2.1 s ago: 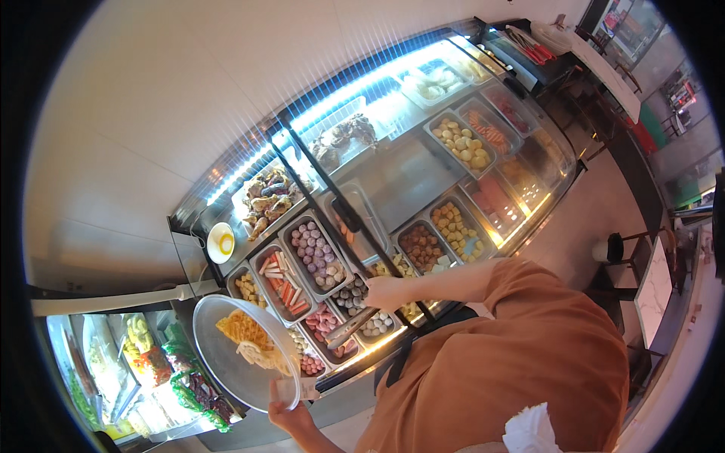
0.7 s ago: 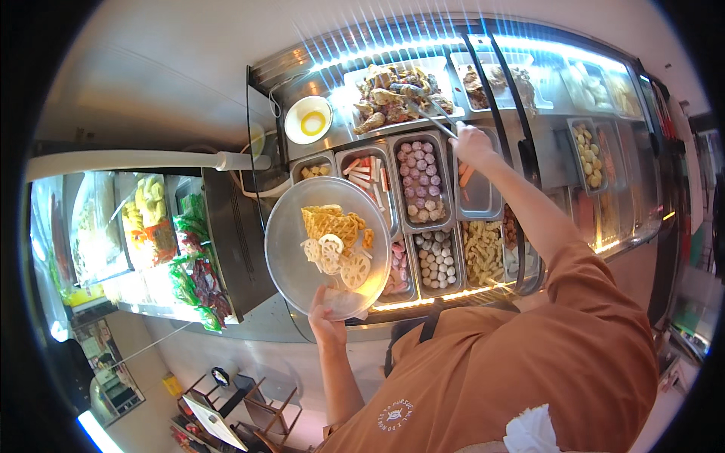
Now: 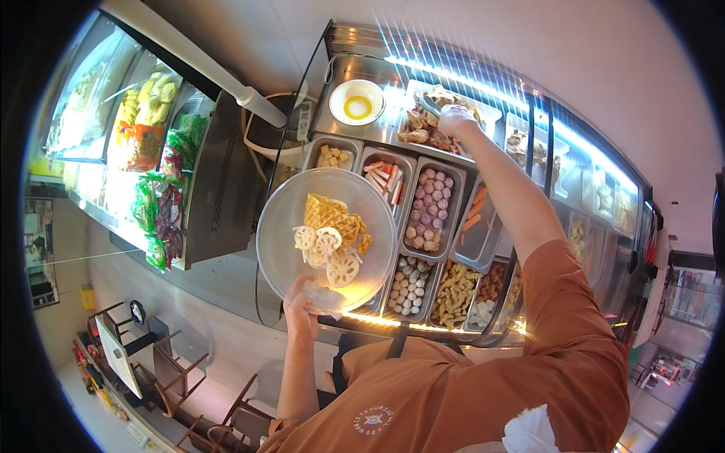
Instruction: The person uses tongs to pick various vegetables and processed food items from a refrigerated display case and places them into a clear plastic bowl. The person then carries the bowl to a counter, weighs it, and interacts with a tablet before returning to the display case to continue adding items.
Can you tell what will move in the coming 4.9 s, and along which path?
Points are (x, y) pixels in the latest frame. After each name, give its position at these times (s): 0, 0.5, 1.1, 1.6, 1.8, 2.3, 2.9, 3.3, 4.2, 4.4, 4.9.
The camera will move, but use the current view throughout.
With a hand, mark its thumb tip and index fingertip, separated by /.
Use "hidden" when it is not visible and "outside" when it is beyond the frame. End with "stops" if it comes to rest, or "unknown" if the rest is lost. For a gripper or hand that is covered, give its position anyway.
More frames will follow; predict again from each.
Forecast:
clear plastic bowl: (327, 240) (325, 245) (419, 282) (471, 357) (463, 379) (405, 444) outside outside (169, 423) (154, 414) (133, 403)
metal tongs: (435, 109) (455, 133) (524, 302) (521, 380) (516, 395) (465, 434) outside outside (165, 416) (147, 405) (124, 395)
paper receipt: (324, 298) (315, 302) (379, 333) (399, 405) (375, 439) outside outside outside outside (154, 445) (132, 424)
left hand: (308, 299)/(310, 274) (303, 297)/(301, 279) (371, 332)/(369, 301) (393, 413)/(406, 384) (365, 449)/(374, 422) outside outside outside outside/(159, 448) (159, 451)/(148, 439) (136, 429)/(127, 420)
right hand: (448, 124)/(448, 122) (468, 164)/(468, 165) (508, 325)/(504, 317) (499, 390)/(500, 382) (487, 403)/(483, 403) (451, 445)/(451, 442) outside outside (178, 428)/(175, 421) (158, 416)/(156, 409) (132, 403)/(131, 399)

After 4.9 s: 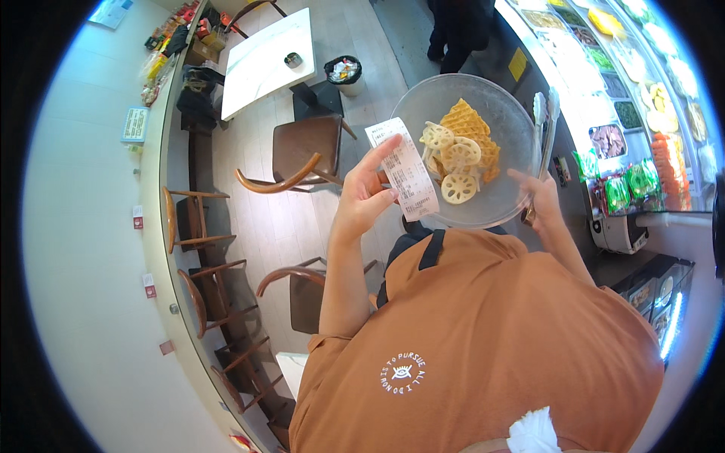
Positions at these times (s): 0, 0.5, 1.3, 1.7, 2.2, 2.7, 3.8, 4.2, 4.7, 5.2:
clear plastic bowl: (466, 151) (396, 35) outside outside outside outside outside stops
metal tongs: (544, 147) (459, 22) outside outside outside outside hidden hidden hidden hidden
paper receipt: (403, 169) (335, 21) outside outside outside outside outside stops
left hand: (394, 197)/(399, 139) (335, 29)/(332, 6) outside outside outside outside outside outside outside outside
right hand: (523, 177)/(523, 169) (442, 46)/(443, 43) outside outside outside outside unknown

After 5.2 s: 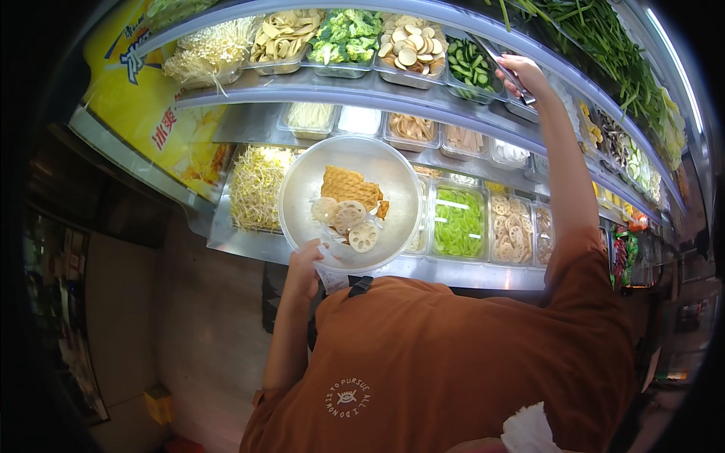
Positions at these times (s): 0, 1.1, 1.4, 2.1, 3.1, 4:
clear plastic bowl: (350, 204) (506, 200) (533, 205) (442, 296) (532, 300) (531, 305)
metal tongs: (502, 68) (548, 211) (569, 223) (500, 331) (571, 320) (571, 323)
paper receipt: (331, 270) (465, 245) (500, 250) (366, 323) (511, 341) (506, 343)
left hand: (320, 251)/(326, 243) (470, 222)/(463, 215) (505, 224)/(495, 214) (370, 331)/(351, 286) (511, 349)/(504, 322) (505, 354)/(498, 329)
right hand: (499, 59)/(499, 66) (541, 227)/(533, 226) (557, 238)/(550, 233) (483, 345)/(484, 328) (556, 338)/(556, 323) (557, 341)/(555, 325)

